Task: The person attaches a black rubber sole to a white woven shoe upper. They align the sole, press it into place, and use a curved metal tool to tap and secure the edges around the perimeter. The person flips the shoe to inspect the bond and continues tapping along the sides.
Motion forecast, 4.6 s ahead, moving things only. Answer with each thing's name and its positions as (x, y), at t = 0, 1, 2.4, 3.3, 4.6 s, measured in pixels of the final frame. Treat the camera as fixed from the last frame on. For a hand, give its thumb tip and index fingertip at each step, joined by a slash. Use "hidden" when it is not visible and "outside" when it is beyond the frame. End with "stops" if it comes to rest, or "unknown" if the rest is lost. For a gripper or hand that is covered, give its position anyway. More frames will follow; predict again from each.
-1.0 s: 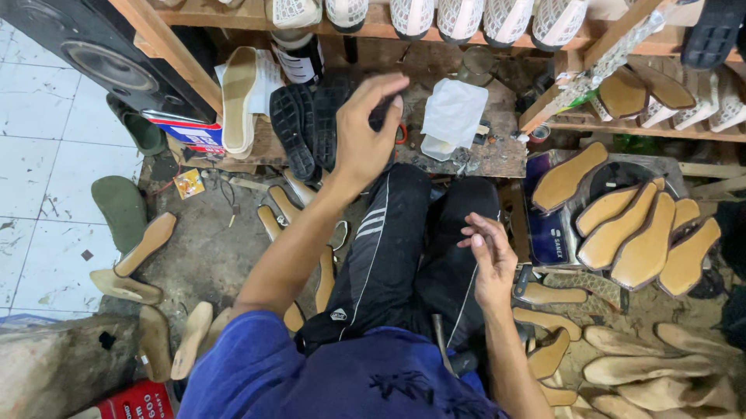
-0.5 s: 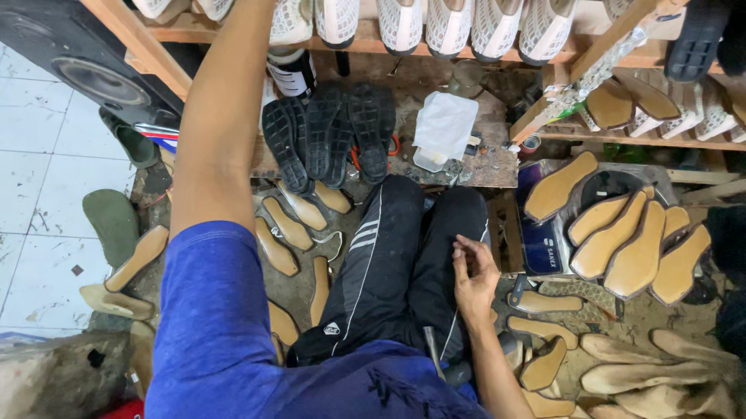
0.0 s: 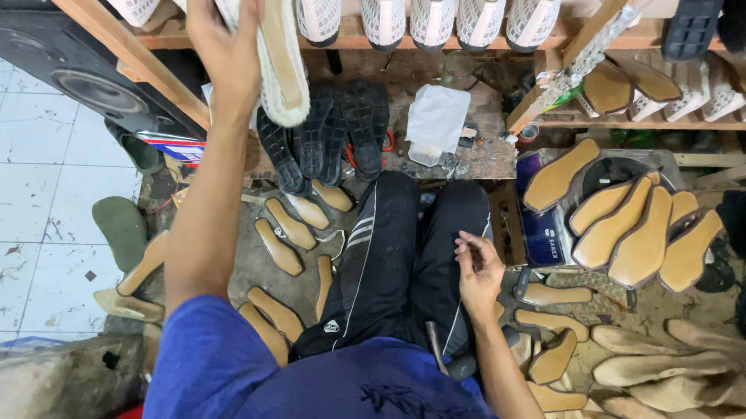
white woven shoe on a wooden last: (277, 56) (422, 268) (440, 260) (431, 268) (427, 276)
curved metal hammer tool with black handle: (444, 363) (444, 363) (603, 273) (485, 254) (489, 247)
left hand: outside (417, 241)/(433, 225) (462, 242)/(469, 221) (456, 244)/(461, 218) (450, 244)/(458, 216)
right hand: (463, 246)/(462, 235) (431, 273)/(443, 242) (549, 305)/(545, 283) (467, 263)/(474, 262) (475, 268)/(483, 267)

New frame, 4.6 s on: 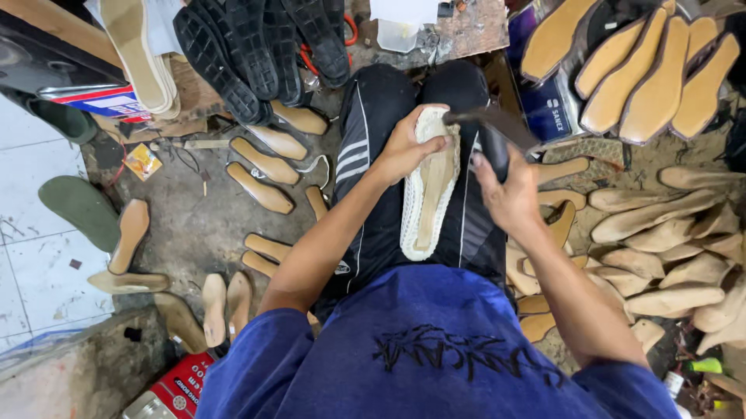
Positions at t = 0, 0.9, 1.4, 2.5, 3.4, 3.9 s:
white woven shoe on a wooden last: (429, 183) (431, 152) (441, 153) (398, 111) (403, 107) (411, 118)
curved metal hammer tool with black handle: (494, 134) (468, 286) stops
left hand: (447, 142)/(451, 107) (407, 112)/(420, 31) (401, 59)/(441, 44) (352, 81)/(408, 67) (377, 116)/(361, 67) (416, 111)/(397, 73)
right hand: (481, 161)/(489, 159) (500, 224)/(497, 181) (447, 221)/(481, 184) (476, 193)/(502, 156) (470, 172)/(427, 166) (468, 173)/(463, 151)

